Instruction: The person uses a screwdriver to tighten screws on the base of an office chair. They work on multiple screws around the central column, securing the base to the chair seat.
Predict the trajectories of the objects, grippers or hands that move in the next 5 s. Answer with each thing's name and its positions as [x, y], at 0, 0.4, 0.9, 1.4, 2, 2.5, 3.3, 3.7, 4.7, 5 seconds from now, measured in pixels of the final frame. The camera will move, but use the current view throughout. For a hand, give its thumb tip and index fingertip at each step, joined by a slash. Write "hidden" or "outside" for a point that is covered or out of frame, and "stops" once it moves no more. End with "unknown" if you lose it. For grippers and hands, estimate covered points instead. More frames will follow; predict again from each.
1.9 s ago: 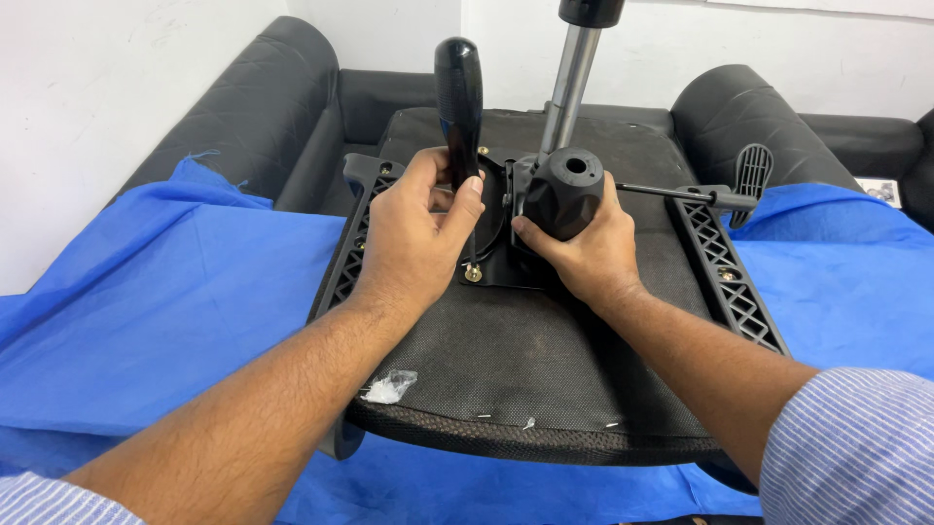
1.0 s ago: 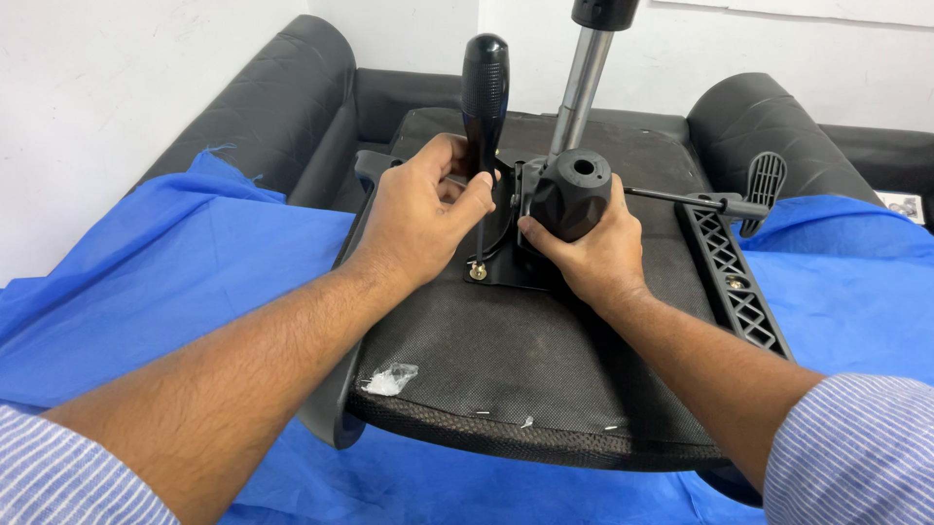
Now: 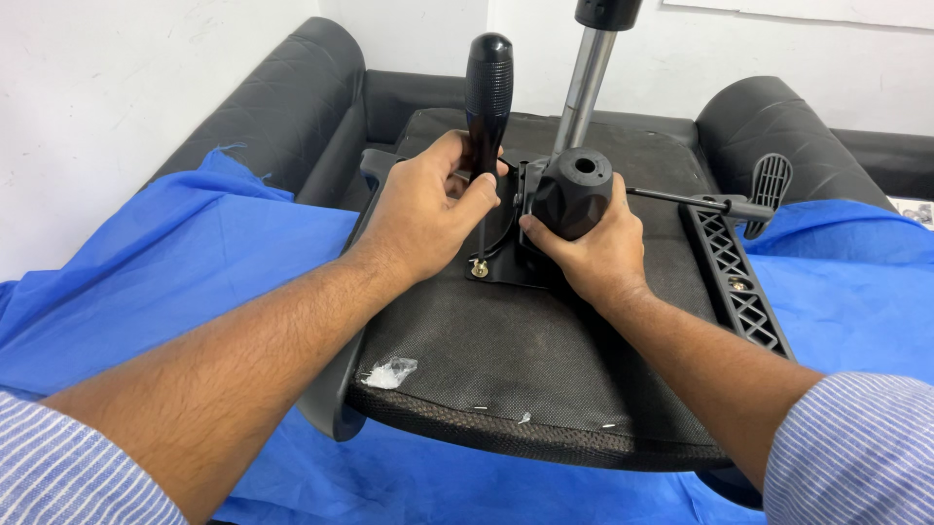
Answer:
black-handled screwdriver: [486, 146] [486, 149] [500, 148] [484, 146] [468, 142] [476, 154] [495, 154] [468, 159] [457, 151] [464, 150]
left hand: [493, 179]/[495, 159] [497, 185]/[490, 169] [509, 183]/[499, 149] [501, 179]/[499, 155] [484, 170]/[481, 152] [487, 176]/[484, 157] [511, 187]/[499, 156] [483, 188]/[492, 166] [470, 174]/[487, 164] [482, 181]/[490, 174]
right hand: [525, 225]/[585, 185] [524, 225]/[583, 184] [522, 225]/[584, 179] [529, 218]/[581, 185] [537, 210]/[574, 183] stops

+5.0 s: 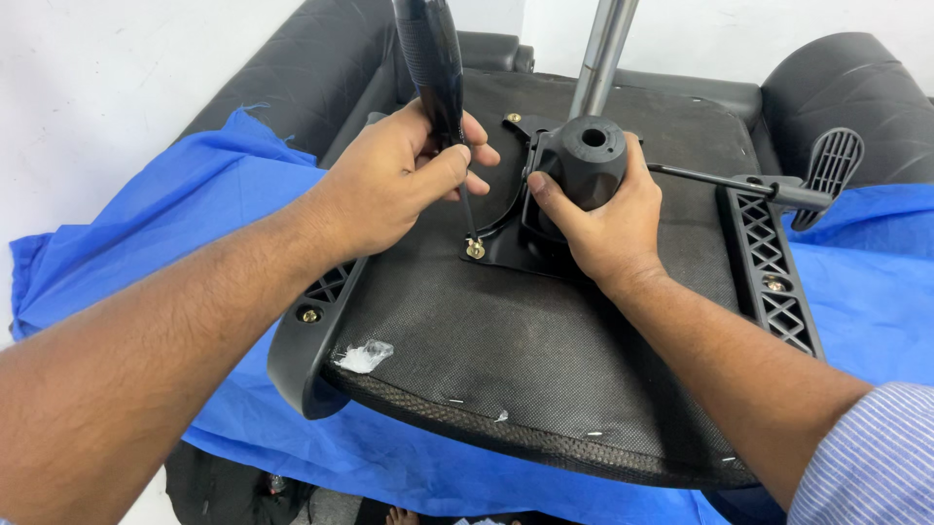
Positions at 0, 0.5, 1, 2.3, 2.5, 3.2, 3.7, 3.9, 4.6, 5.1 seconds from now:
black-handled screwdriver: [445, 112] [428, 127] [419, 117] [451, 101] [454, 117] [462, 104] [478, 103] [477, 101] [457, 98] [452, 102]
left hand: [463, 149]/[477, 141] [461, 162]/[459, 148] [478, 154]/[505, 161] [526, 100]/[485, 142] [511, 93]/[490, 143] [475, 129]/[490, 117] [514, 142]/[481, 130] [517, 132]/[475, 127] [480, 128]/[479, 113] [494, 114]/[494, 100]

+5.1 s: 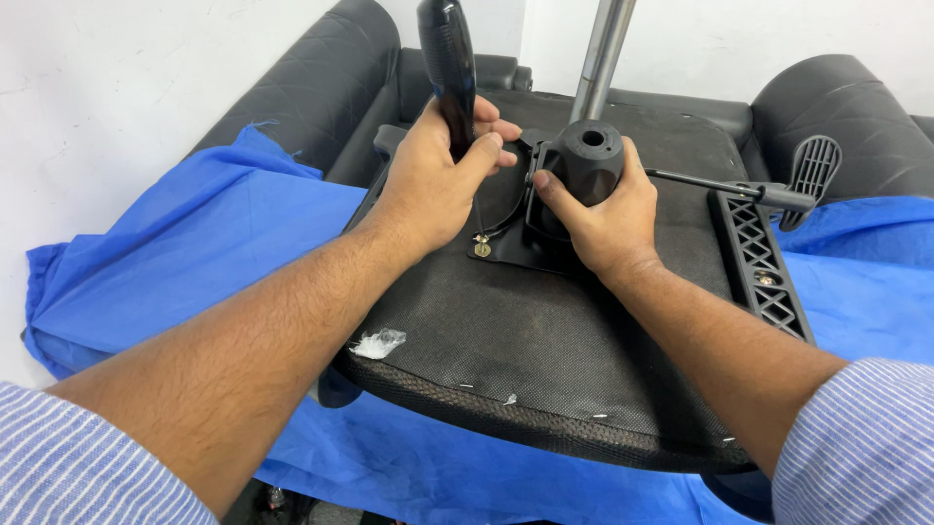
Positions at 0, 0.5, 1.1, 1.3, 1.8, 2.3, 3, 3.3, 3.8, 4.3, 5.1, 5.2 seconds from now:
black-handled screwdriver: [460, 114] [450, 111] [462, 112] [457, 110] [474, 116] [472, 115] [473, 117] [471, 116] [481, 132] [491, 166] [511, 288] [511, 288]
left hand: [498, 125]/[498, 113] [464, 139]/[477, 117] [501, 142]/[473, 137] [489, 125]/[491, 119] [493, 150]/[490, 146] [512, 145]/[480, 141] [507, 149]/[477, 142] [480, 133]/[497, 118] [511, 167]/[487, 157] [492, 210]/[487, 176] [482, 231]/[477, 222] [486, 241]/[492, 225]

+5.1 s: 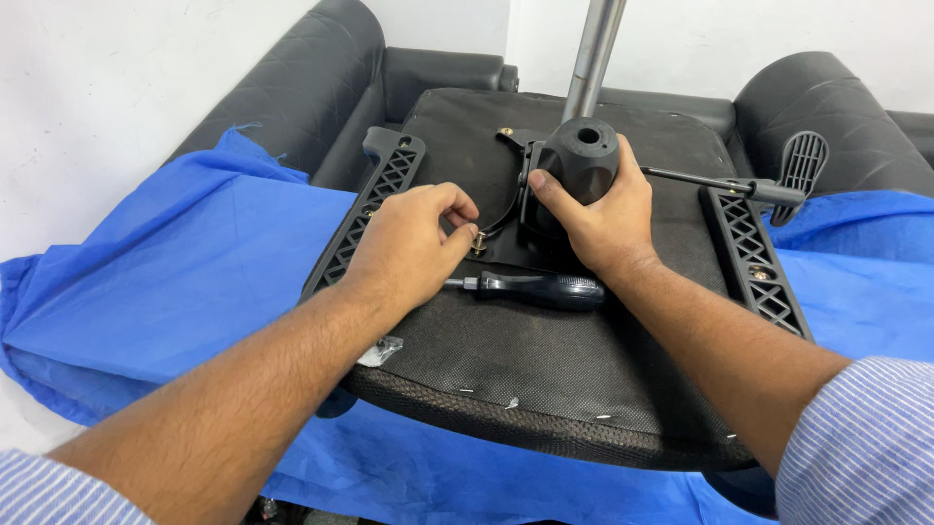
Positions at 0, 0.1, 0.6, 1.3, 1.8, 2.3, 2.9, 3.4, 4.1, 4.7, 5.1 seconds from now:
black-handled screwdriver: [511, 287] [511, 287] [511, 287] [511, 287] [511, 287] [511, 287] [511, 287] [511, 287] [535, 281] [697, 260] [695, 234]
brass screw with washer: [477, 242] [479, 241] [479, 244] [443, 219] [435, 206] stops
left hand: [477, 231]/[472, 223] [481, 241]/[487, 225] [479, 240]/[476, 236] [444, 211]/[441, 215] [420, 189]/[429, 188] [536, 251]/[513, 183] [576, 236]/[543, 180] [589, 228]/[555, 193] [585, 232]/[551, 194] [584, 231]/[543, 185] [584, 234]/[543, 185]
right hand: [533, 180]/[572, 152] [533, 180]/[571, 151] [538, 180]/[573, 150] [534, 180]/[573, 153] [535, 184]/[573, 157] [534, 181]/[576, 151] [527, 193]/[574, 151] [627, 177]/[646, 164] [581, 301]/[582, 261] [726, 176]/[696, 187] [726, 169]/[693, 181]

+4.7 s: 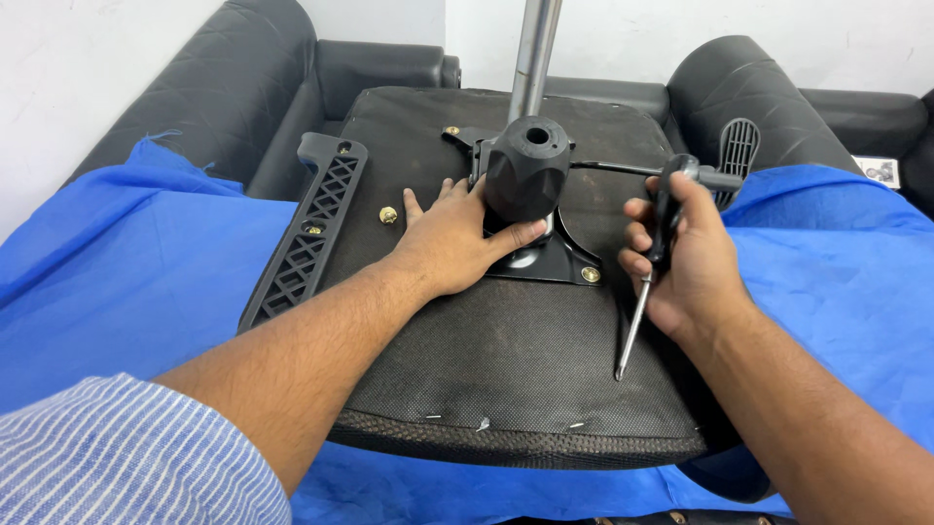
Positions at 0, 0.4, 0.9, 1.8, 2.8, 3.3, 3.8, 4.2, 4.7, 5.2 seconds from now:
black-handled screwdriver: [657, 255] [654, 229] [720, 180] [682, 160] [599, 231] [635, 267] stops
left hand: [544, 233]/[498, 184] [544, 235]/[498, 184] [546, 236]/[498, 181] [546, 239]/[495, 186] [545, 236]/[499, 183] [515, 254]/[491, 176] [397, 229]/[387, 224] [370, 208]/[357, 213] [213, 263]/[203, 271] [212, 306]/[198, 305]
right hand: [678, 168]/[649, 179] [678, 161]/[647, 173] [780, 113]/[712, 156] [703, 133]/[683, 158] [601, 243]/[620, 233] [505, 214]/[548, 158] [506, 209]/[542, 161] [511, 203]/[540, 162] [516, 193]/[538, 167] [504, 194]/[533, 170]

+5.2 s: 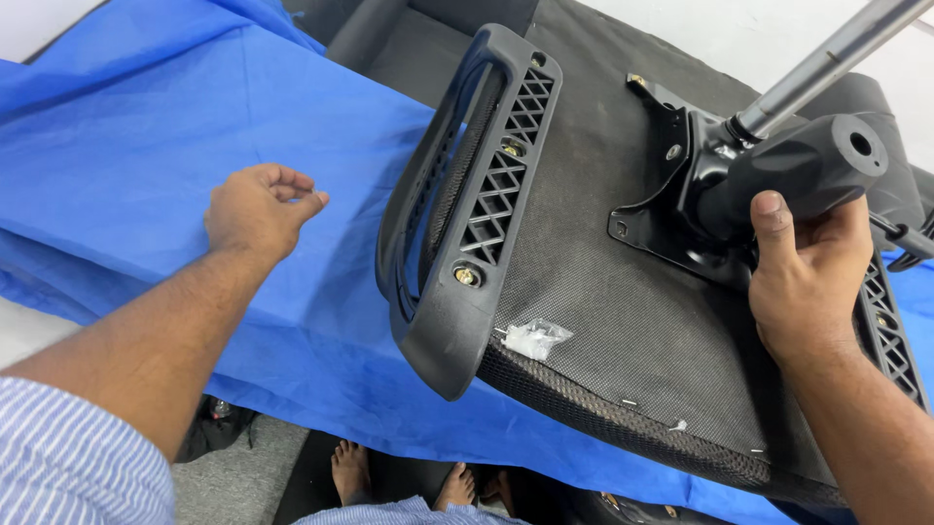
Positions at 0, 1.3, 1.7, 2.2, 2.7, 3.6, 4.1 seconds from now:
black-handled screwdriver: [818, 310] [818, 310] [818, 310] [827, 280] [916, 239] [899, 247] [913, 244]
left hand: [320, 199]/[301, 192] [739, 243]/[701, 161] [749, 238]/[692, 171] [746, 246]/[691, 180] [742, 241]/[685, 173] stops
right hand: [766, 195]/[793, 178] [726, 220]/[768, 168] [785, 262]/[834, 220] [835, 260]/[787, 270] outside/[878, 225] outside/[887, 234] outside/[871, 242]

